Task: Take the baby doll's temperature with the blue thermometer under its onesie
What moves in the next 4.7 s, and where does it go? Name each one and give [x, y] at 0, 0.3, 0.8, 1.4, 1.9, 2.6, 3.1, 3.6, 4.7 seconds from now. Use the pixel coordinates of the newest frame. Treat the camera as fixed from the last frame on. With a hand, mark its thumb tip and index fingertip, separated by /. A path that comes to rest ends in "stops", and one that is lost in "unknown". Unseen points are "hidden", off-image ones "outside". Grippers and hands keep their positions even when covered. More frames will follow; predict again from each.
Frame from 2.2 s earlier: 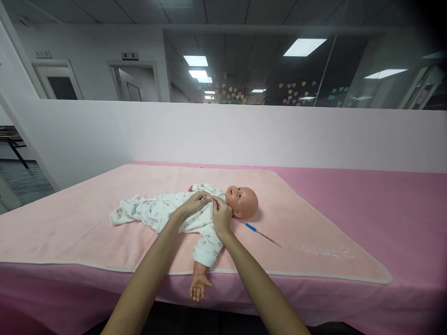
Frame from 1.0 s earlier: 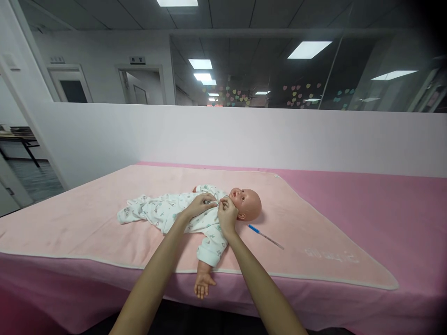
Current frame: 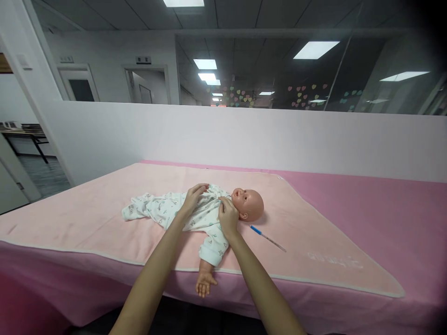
left hand: [207, 189]/[211, 188] [207, 198]/[210, 198] [200, 195]/[198, 202] [206, 202]/[207, 204] stops
right hand: [224, 204]/[218, 198] [216, 206]/[211, 197] [208, 203]/[206, 203] [211, 202]/[209, 202] [211, 201]/[209, 202] [211, 202]/[209, 202] [210, 202]/[208, 202] [210, 202]/[208, 202] [216, 202]/[210, 200]

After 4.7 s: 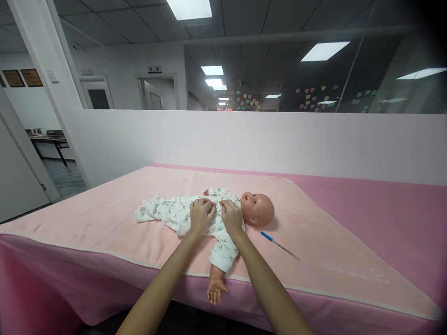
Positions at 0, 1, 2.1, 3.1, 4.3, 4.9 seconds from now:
left hand: [214, 206]/[216, 207] [201, 211]/[203, 206] [200, 209]/[203, 208] [201, 211]/[204, 209] [201, 210]/[203, 208] [194, 210]/[193, 208]
right hand: [225, 205]/[219, 203] [205, 208]/[203, 207] [208, 206]/[206, 208] [207, 208]/[206, 210] [211, 206]/[209, 205] [212, 207]/[209, 206]

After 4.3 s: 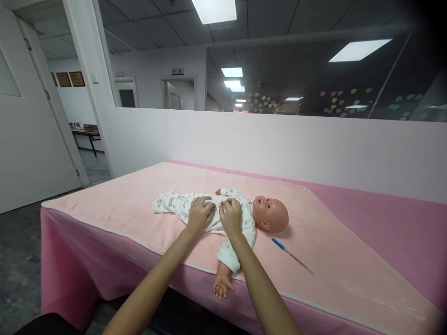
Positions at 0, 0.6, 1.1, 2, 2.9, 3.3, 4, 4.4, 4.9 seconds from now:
blue-capped thermometer: [292, 256] [292, 256] [284, 247] [293, 248] [289, 224] [286, 202] [274, 204] [268, 205] [305, 168]
left hand: [213, 208]/[215, 206] [206, 207]/[205, 206] [203, 200]/[203, 197] [238, 211]/[241, 210] stops
right hand: [223, 206]/[221, 205] [224, 206]/[221, 205] [280, 257]/[279, 248] [296, 234]/[295, 236] unknown

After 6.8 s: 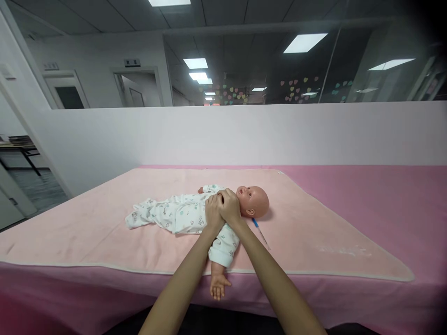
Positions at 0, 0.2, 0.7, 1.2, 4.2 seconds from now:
right hand: [223, 198]/[217, 197] [227, 199]/[220, 196] [230, 200]/[227, 193] [226, 199]/[223, 196] unknown

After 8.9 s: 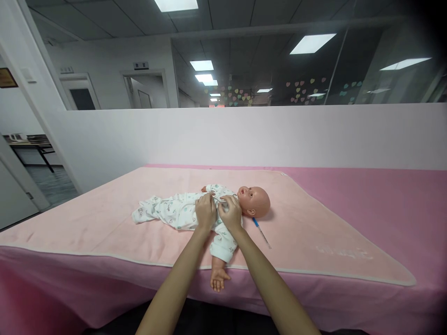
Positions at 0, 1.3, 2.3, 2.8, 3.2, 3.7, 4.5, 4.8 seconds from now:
left hand: [212, 199]/[215, 195] [216, 203]/[217, 195] [215, 204]/[217, 195] [216, 203]/[218, 195] [215, 201]/[217, 195] [214, 201]/[215, 196] [202, 206]/[203, 206] [201, 202]/[203, 204]

